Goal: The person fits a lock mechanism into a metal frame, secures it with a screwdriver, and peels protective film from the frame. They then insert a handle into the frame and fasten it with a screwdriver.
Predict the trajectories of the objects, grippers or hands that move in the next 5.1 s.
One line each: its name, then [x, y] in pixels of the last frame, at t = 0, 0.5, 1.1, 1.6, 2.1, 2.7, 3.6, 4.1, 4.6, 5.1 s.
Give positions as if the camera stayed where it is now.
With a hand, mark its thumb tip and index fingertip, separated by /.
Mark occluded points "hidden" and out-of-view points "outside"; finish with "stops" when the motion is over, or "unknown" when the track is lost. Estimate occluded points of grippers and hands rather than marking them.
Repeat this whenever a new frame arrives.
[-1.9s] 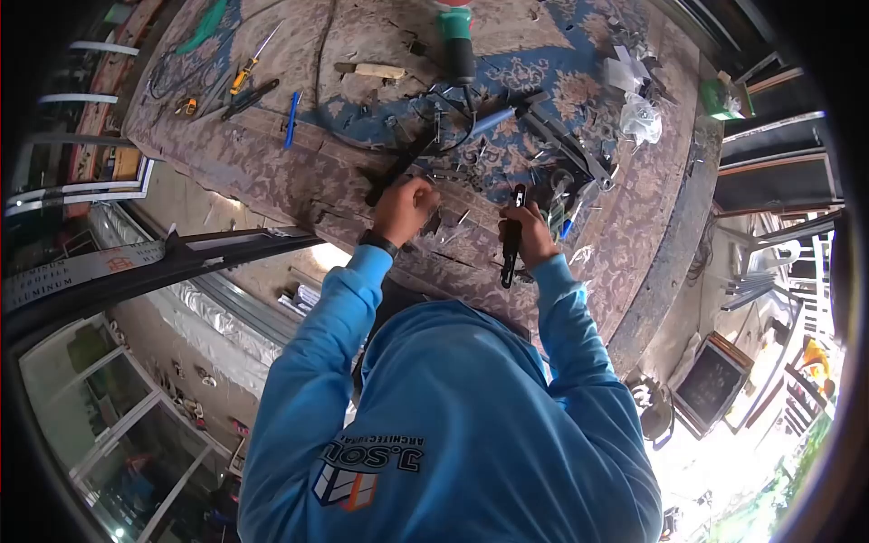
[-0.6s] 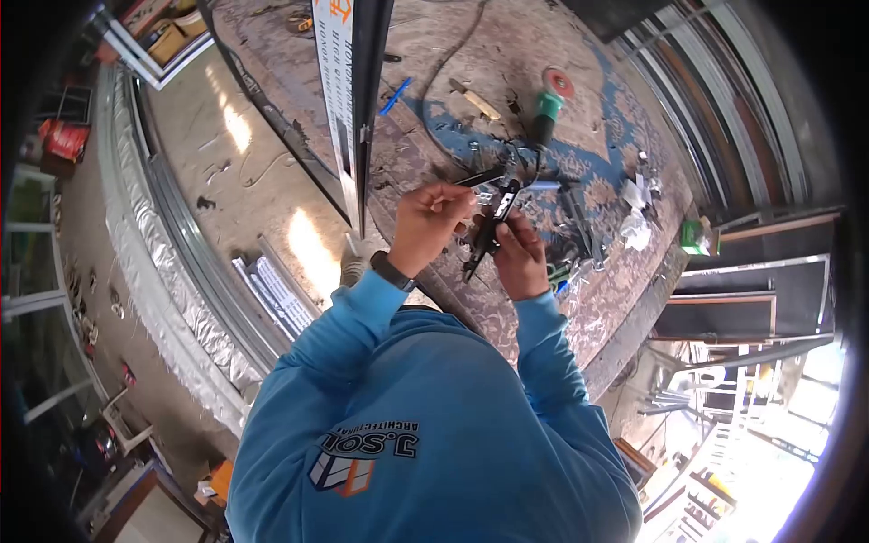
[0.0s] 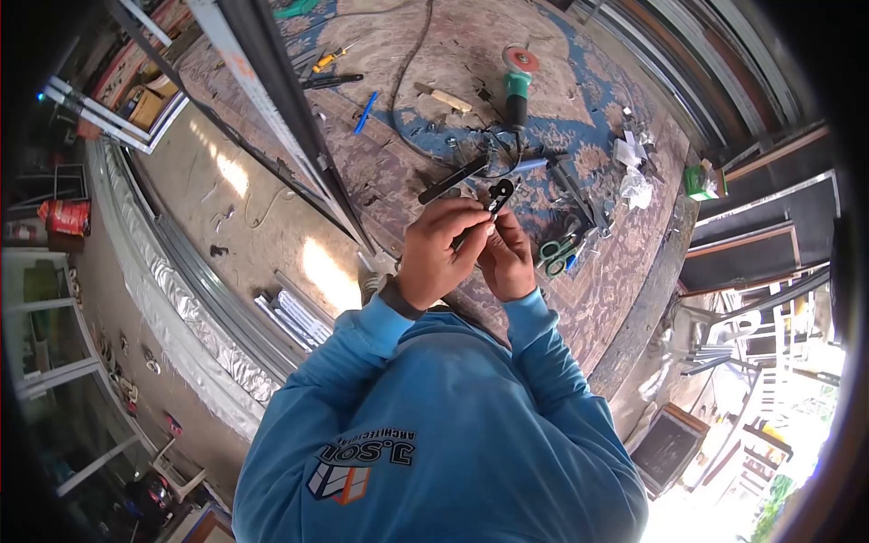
black lock handle mechanism: [490, 214] [488, 254] [517, 250] [513, 259] [512, 272] [517, 276] [516, 304] [518, 297] [529, 281] [529, 285]
left hand: [484, 225]/[484, 214] [488, 232]/[483, 226] [508, 236]/[512, 233] [517, 231]/[516, 227] [511, 245]/[506, 244] [520, 253]/[516, 251] [501, 204]/[496, 205] [533, 247]/[535, 242] [523, 269]/[531, 263] [521, 271]/[530, 264]
right hand: [488, 228]/[483, 208] [501, 243]/[486, 237] [519, 251]/[533, 227] [526, 254]/[516, 234] [523, 265]/[513, 250] [526, 268]/[518, 253] [525, 285]/[516, 282] [523, 283]/[520, 275] [519, 276]/[518, 268] [517, 285]/[518, 268]

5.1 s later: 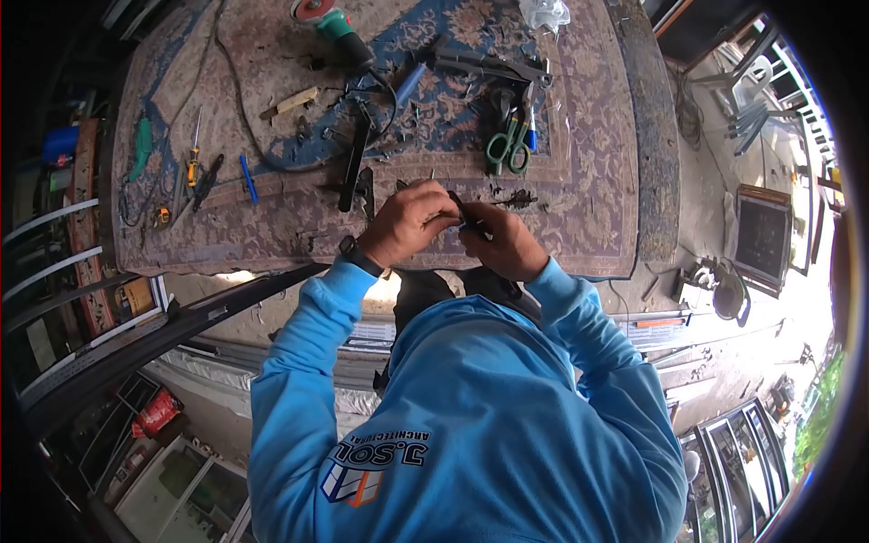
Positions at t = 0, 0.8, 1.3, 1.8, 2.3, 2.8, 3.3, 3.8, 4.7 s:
black lock handle mechanism: [478, 228] [469, 224] [464, 228] [458, 227] [464, 264] [444, 229] [473, 198] [476, 159] [511, 138]
yellow-handled screwdriver: [194, 155] [194, 155] [194, 155] [194, 155] [194, 155] [194, 155] [197, 154] [326, 89] [452, 183]
left hand: [456, 222]/[458, 210] [447, 218]/[447, 207] [441, 221]/[444, 212] [437, 222]/[437, 213] [431, 226]/[431, 222] [402, 199]/[404, 183] [204, 163]/[195, 162] [320, 83]/[335, 91] [442, 230]/[427, 198]
right hand: [467, 235]/[458, 214] [457, 235]/[451, 212] [454, 238]/[449, 215] [449, 239]/[442, 213] [445, 239]/[436, 218] [432, 200]/[424, 199] [478, 174]/[473, 172] [475, 134]/[467, 127] [504, 112]/[491, 102]

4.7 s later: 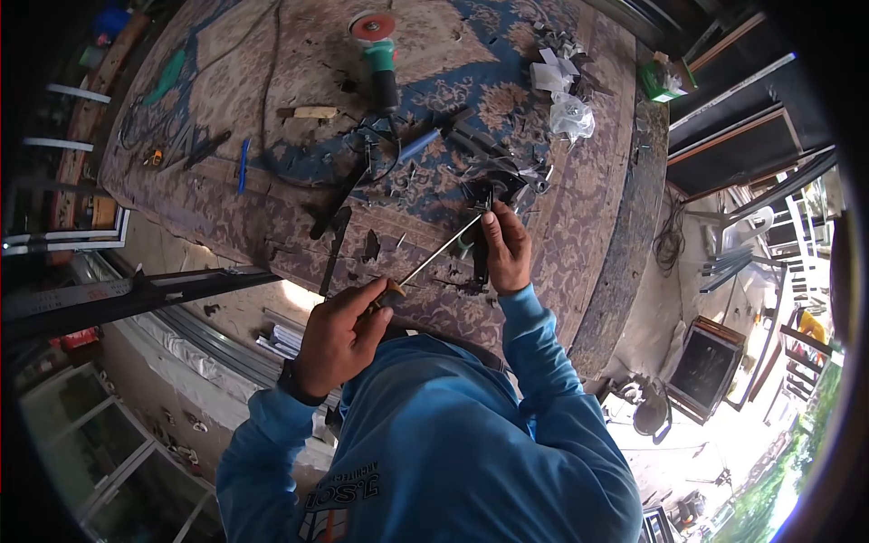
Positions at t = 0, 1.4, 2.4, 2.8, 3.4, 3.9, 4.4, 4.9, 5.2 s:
black lock handle mechanism: [482, 242] [475, 233] [479, 232] [457, 226] [457, 238] [458, 251] [481, 287] [497, 287] [492, 284]
yellow-handled screwdriver: [410, 277] [387, 303] [444, 305] [428, 302] [411, 300] [399, 319] [382, 205] [381, 180] [373, 187]
left hand: [388, 313]/[385, 279] [389, 320]/[376, 301] [441, 297]/[438, 307] [429, 295]/[426, 298] [406, 324]/[404, 321] [408, 331]/[402, 310] [392, 220]/[384, 216] [388, 197]/[383, 191] [378, 203]/[377, 194]
right hand: [485, 217]/[479, 201] [474, 256]/[475, 229] [465, 251]/[466, 236] [455, 245]/[450, 234] [460, 243]/[455, 220] [454, 252]/[453, 231] [477, 254]/[469, 249] [496, 259]/[487, 253] [491, 258]/[481, 250]

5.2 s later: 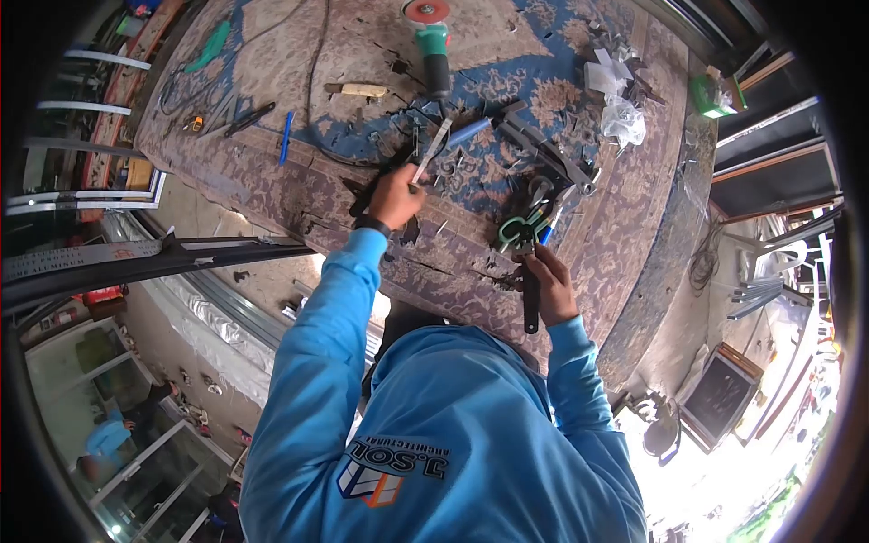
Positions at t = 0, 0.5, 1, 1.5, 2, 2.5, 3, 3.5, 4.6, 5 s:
black lock handle mechanism: [530, 282] [516, 280] [480, 213] [453, 194] [469, 195] [469, 209] [481, 227] [489, 237] [533, 266] [531, 264]
yellow-handled screwdriver: [420, 170] [422, 181] [431, 174] [429, 185] [436, 177] [439, 187] [407, 188] [431, 184] [439, 180] [506, 213]
left hand: [422, 187]/[422, 177] [426, 200]/[417, 193] [436, 192]/[425, 184] [434, 195]/[424, 193] [447, 191]/[441, 188] [451, 200]/[443, 198] [426, 196]/[421, 191] [433, 199]/[429, 192] [448, 197]/[441, 186] [500, 218]/[499, 214]
right hand: [532, 256]/[522, 246] [518, 247]/[506, 244] [458, 221]/[477, 196] [446, 205]/[458, 192] [452, 203]/[468, 199] [457, 206]/[470, 211] [465, 206]/[467, 207] [472, 216]/[479, 219] [517, 248]/[527, 239] [529, 249]/[531, 234]

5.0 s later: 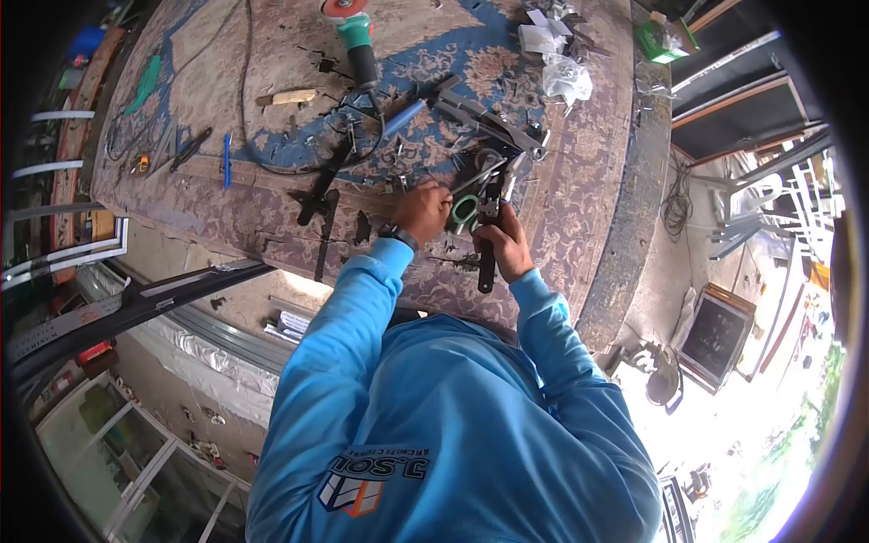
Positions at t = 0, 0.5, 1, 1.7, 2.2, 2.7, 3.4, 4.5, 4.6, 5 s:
black lock handle mechanism: [487, 242] [463, 252] [453, 256] [450, 260] [463, 262] [481, 231] [474, 234] [593, 257] [600, 259] [588, 279]
yellow-handled screwdriver: [455, 193] [431, 213] [421, 223] [416, 226] [422, 233] [407, 270] [412, 273] [485, 279] [498, 284] [482, 293]
left hand: [449, 200]/[448, 196] [452, 224]/[448, 214] [441, 238]/[436, 229] [432, 243]/[431, 236] [426, 262]/[430, 238] [381, 297]/[398, 269] [394, 292]/[402, 268] [465, 308]/[467, 288] [475, 302]/[482, 278] [451, 300]/[458, 290]
right hand: [482, 226]/[483, 211] [451, 240]/[459, 203] [442, 256]/[456, 213] [440, 261]/[452, 216] [455, 239]/[457, 212] [466, 233]/[477, 201] [464, 238]/[470, 200] [581, 266]/[589, 253] [587, 268]/[597, 256] [579, 286]/[588, 270]

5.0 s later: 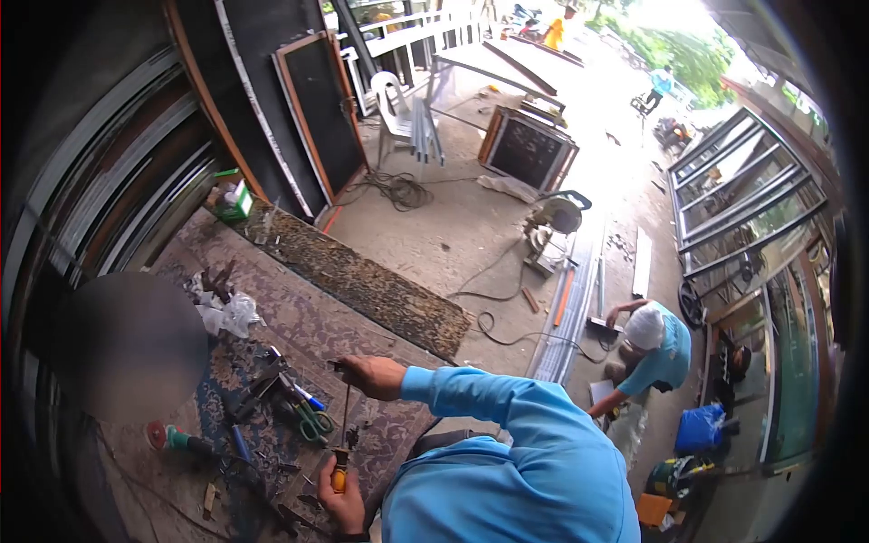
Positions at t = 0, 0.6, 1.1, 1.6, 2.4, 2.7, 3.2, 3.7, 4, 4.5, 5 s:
black lock handle mechanism: [344, 369] [335, 377] [329, 378] [318, 403] [281, 392] hidden hidden hidden hidden hidden outside
yellow-handled screwdriver: [342, 449] [335, 459] [336, 461] [306, 488] [281, 503] [280, 488] [301, 536] outside outside outside outside
left hand: [335, 473]/[338, 464] [347, 482]/[334, 470] [342, 485]/[336, 472] [341, 495]/[321, 483] [295, 495]/[288, 495] [298, 486]/[292, 489] [311, 525]/[306, 527] outside outside outside outside
right hand: [344, 380]/[340, 366] [338, 387]/[331, 375] [333, 387]/[326, 375] [320, 408]/[307, 396] [260, 364]/[249, 359] outside outside unknown

